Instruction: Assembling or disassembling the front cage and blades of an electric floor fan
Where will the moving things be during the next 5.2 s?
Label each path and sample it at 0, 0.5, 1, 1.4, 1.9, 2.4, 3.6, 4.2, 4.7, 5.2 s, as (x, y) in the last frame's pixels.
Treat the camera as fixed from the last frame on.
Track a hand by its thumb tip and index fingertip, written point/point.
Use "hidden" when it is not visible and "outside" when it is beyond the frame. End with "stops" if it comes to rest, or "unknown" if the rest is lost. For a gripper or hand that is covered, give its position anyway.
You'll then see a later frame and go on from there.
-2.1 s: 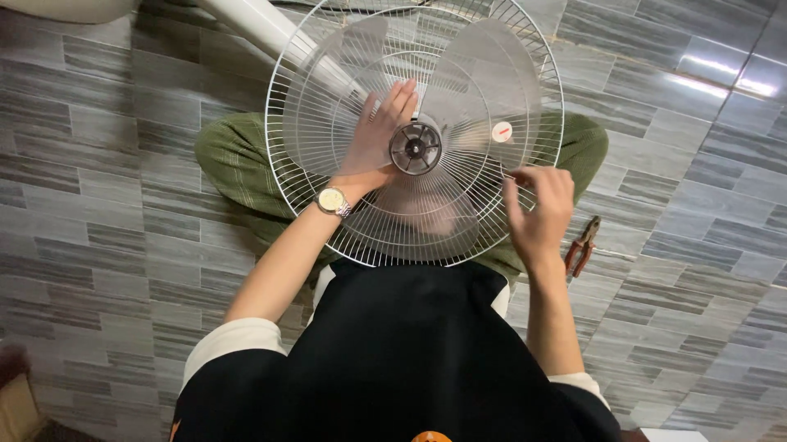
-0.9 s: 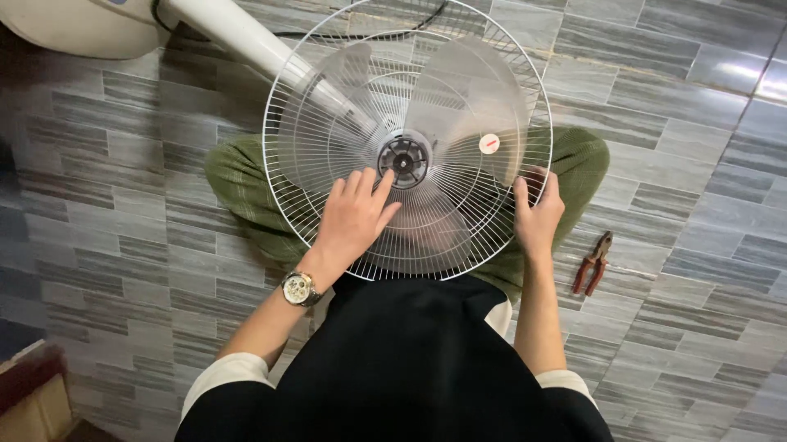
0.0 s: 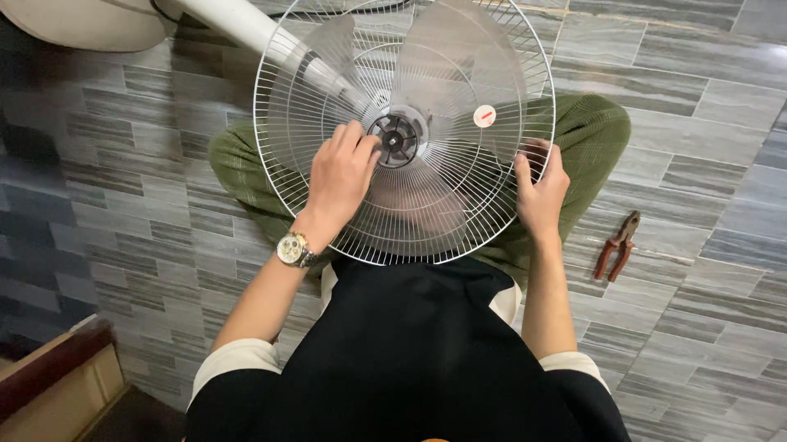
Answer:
white floor fan with wire rear cage: (384, 115) (383, 110) (381, 114) (392, 129) (400, 137) (400, 138) (389, 119) (381, 114) stops
left hand: (378, 152)/(376, 142) (376, 138)/(376, 145) (362, 162)/(357, 159) (361, 169)/(353, 161) (358, 165)/(352, 159) (362, 162)/(352, 154) (392, 161)/(415, 119) (392, 164)/(404, 140) (393, 164)/(400, 142) (396, 166)/(398, 143)

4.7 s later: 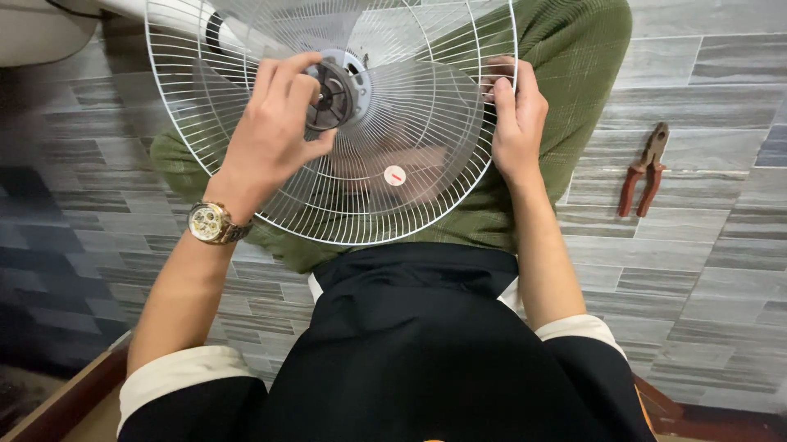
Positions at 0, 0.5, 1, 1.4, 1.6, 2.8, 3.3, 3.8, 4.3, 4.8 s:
white floor fan with wire rear cage: (322, 69) (321, 70) (319, 72) (316, 68) (315, 69) (315, 69) (317, 68) (323, 64) (326, 66) (318, 51)
left hand: (324, 127)/(314, 96) (329, 128)/(312, 99) (329, 129)/(310, 98) (325, 130)/(305, 97) (332, 132)/(324, 68) (327, 133)/(344, 57) (326, 134)/(341, 56) (321, 133)/(340, 54) (333, 152)/(282, 100) (437, 309)/(443, 273)
right hand: (499, 84)/(489, 61) (501, 84)/(491, 62) (498, 84)/(488, 60) (496, 85)/(489, 62) (495, 84)/(489, 63) (509, 84)/(496, 67) (508, 81)/(496, 62) (514, 85)/(509, 57) (516, 76)/(517, 55) (510, 66)/(507, 52)

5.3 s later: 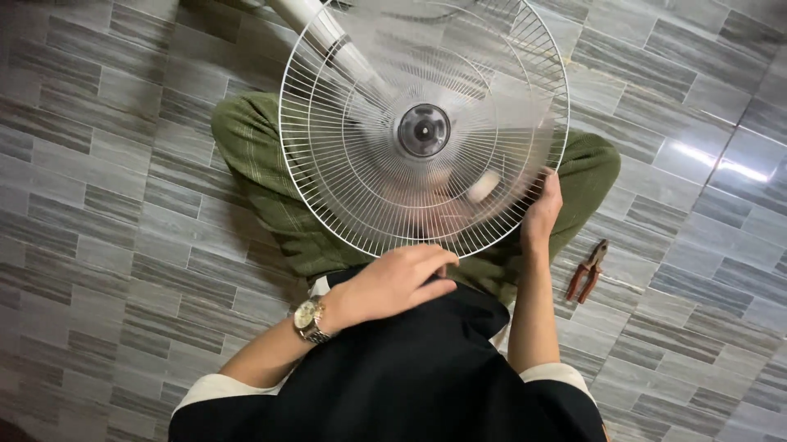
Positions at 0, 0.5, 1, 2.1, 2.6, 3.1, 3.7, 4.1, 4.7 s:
left hand: (453, 286)/(456, 261) (418, 171)/(414, 133) (429, 161)/(433, 103) (424, 125)/(412, 93) (431, 145)/(399, 133) (432, 138)/(399, 143) (430, 148)/(400, 141) (429, 143)/(400, 142) (379, 125)/(375, 119)
right hand: (553, 171)/(536, 164) (555, 176)/(534, 167) (553, 180)/(530, 172) (564, 169)/(574, 158) (450, 142)/(458, 169) (438, 140)/(460, 155) (443, 140)/(460, 153) (435, 142)/(458, 139) (408, 166)/(431, 99)

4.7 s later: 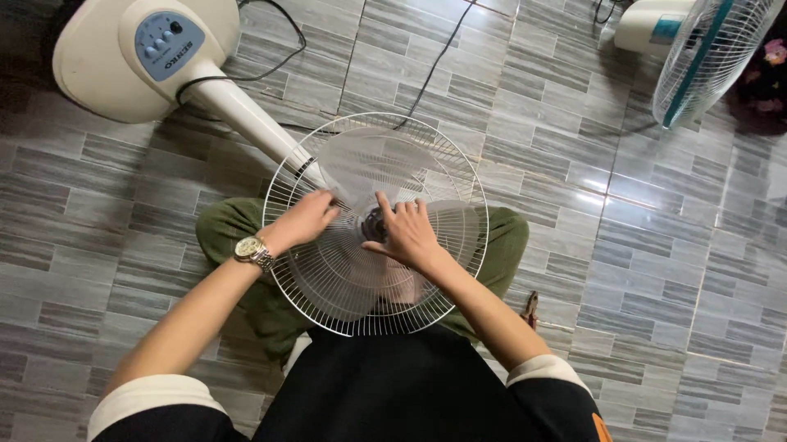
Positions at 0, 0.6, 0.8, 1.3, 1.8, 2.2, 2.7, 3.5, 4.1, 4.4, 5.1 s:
left hand: (338, 216)/(333, 210) (365, 247)/(374, 209) (367, 239)/(368, 214) (378, 220)/(390, 199) (373, 209)/(386, 189) (375, 208)/(386, 190) (386, 210)/(382, 178) (378, 200)/(378, 169) (382, 204)/(392, 184) (389, 207)/(392, 188) (394, 215)/(398, 195)
right hand: (365, 247)/(379, 193) (361, 243)/(373, 193) (362, 242)/(367, 194) (366, 257)/(377, 205) (372, 253)/(382, 212) (378, 248)/(378, 208) (371, 247)/(344, 196) (370, 241)/(343, 186) (369, 228)/(361, 200) (379, 238)/(376, 214) (375, 224)/(374, 220)

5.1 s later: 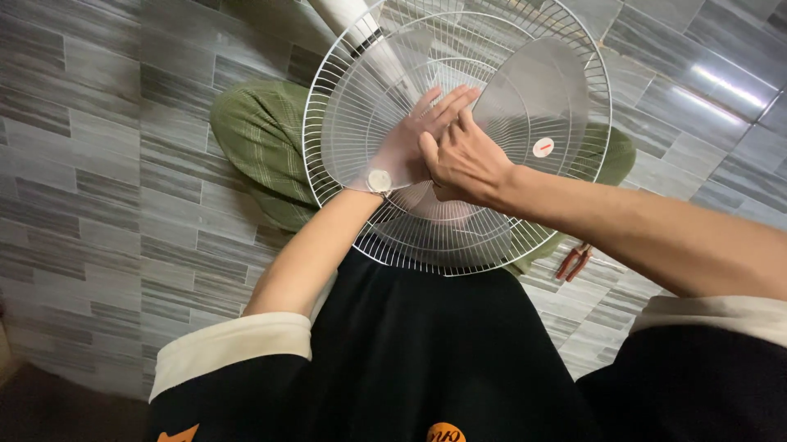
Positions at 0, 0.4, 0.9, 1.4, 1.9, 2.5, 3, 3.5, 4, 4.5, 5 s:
left hand: (466, 142)/(477, 113) (464, 142)/(478, 98) (456, 134)/(475, 104) (462, 129)/(478, 94) (460, 126)/(483, 101) (454, 117)/(473, 86) (464, 129)/(483, 106) (459, 127)/(481, 104) (465, 137)/(478, 101) (453, 135)/(475, 103) (444, 129)/(473, 102)
right hand: (440, 153)/(440, 148) (441, 158)/(442, 141) (436, 164)/(452, 133) (432, 173)/(444, 127) (431, 169)/(444, 134) (438, 167)/(445, 142) (439, 159)/(445, 146) (438, 177)/(447, 148) (424, 180)/(446, 128) (424, 191)/(452, 112) (435, 187)/(464, 120)

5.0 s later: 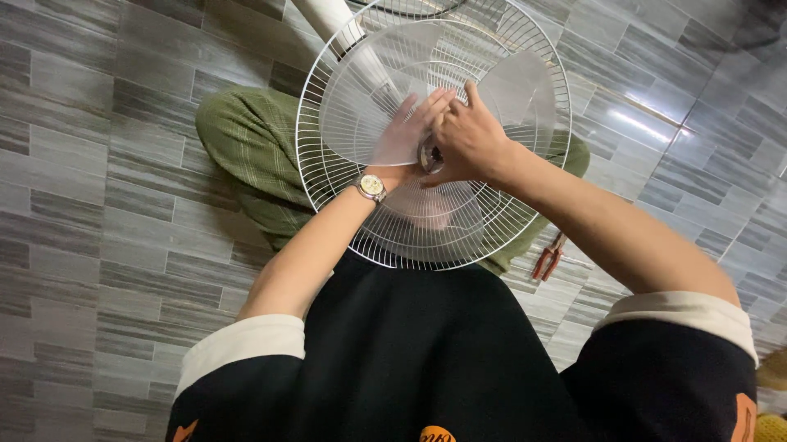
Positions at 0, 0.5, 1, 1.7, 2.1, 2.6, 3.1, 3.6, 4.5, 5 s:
left hand: (431, 126)/(457, 100) (433, 127)/(459, 99) (439, 132)/(454, 101) (437, 131)/(459, 99) (443, 137)/(456, 105) (440, 136)/(451, 104) (441, 134)/(455, 105) (429, 136)/(444, 97) (419, 201)/(408, 213) (412, 196)/(398, 201)
right hand: (424, 181)/(449, 117) (433, 177)/(451, 122) (423, 183)/(453, 129) (427, 183)/(453, 139) (427, 184)/(447, 129) (423, 179)/(434, 105) (475, 172)/(467, 161) (484, 163)/(450, 139) (469, 162)/(445, 147) (464, 145)/(437, 120)

